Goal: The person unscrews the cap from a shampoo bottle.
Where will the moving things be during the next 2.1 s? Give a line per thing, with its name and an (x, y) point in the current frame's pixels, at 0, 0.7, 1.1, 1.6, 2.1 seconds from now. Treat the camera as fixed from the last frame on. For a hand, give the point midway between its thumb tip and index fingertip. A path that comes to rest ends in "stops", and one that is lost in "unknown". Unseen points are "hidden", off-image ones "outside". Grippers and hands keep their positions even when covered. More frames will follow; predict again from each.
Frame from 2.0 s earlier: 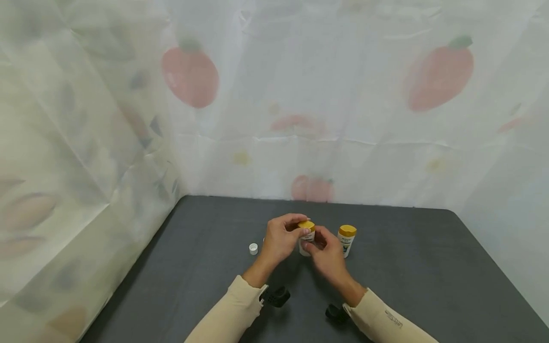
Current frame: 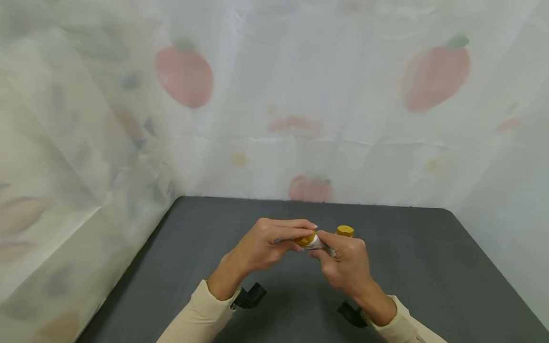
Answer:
left hand: (303, 242) (307, 245) (311, 244) (314, 241) (317, 243)

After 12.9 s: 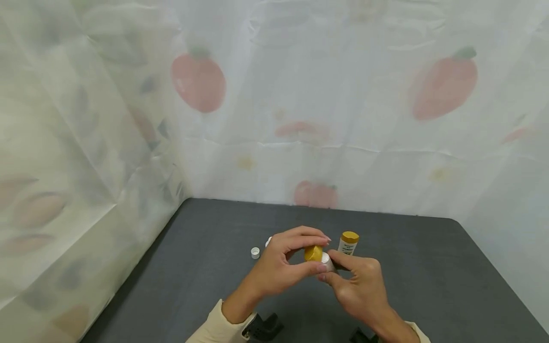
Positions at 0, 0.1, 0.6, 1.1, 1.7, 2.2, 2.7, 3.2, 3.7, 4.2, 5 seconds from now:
white shampoo bottle: (329, 266) (329, 265) (329, 265) (327, 264) (328, 261) (329, 258) (326, 255) (324, 251) (319, 249) stops
yellow oval bottle cap: (313, 253) (313, 254) (315, 253) (314, 246) (306, 238) (302, 237) (301, 240) (298, 238) (295, 241) stops
left hand: (322, 257) (319, 257) (318, 259) (317, 253) (307, 241) (299, 239) (296, 242) (295, 240) (293, 244) stops
right hand: (314, 265) (315, 264) (314, 266) (315, 264) (317, 259) (318, 256) (316, 252) (314, 248) (309, 246) stops

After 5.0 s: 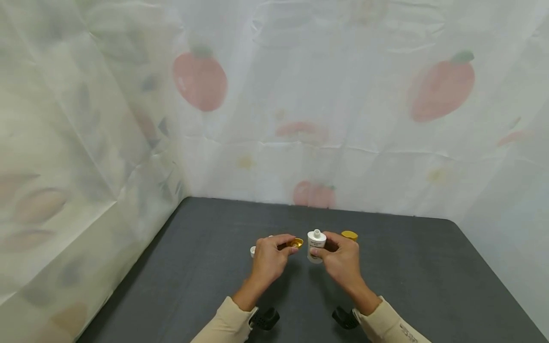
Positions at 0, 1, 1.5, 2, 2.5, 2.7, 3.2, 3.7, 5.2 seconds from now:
yellow oval bottle cap: (294, 243) (297, 246) (296, 248) (296, 250) (296, 251) (296, 252) (296, 256) stops
left hand: (292, 245) (293, 248) (292, 249) (292, 252) (291, 254) (291, 256) (291, 258) (288, 262) (345, 238)
right hand: (307, 244) (305, 243) (304, 244) (304, 245) (304, 249) (304, 249) (304, 252) (304, 252) (351, 242)

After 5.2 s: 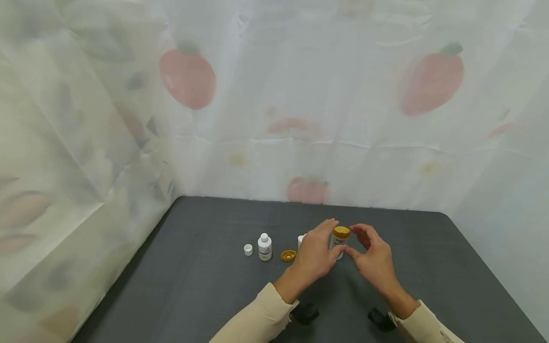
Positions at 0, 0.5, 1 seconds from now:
white shampoo bottle: (340, 245) (349, 245) (352, 245)
left hand: (336, 234) (343, 231) (349, 230)

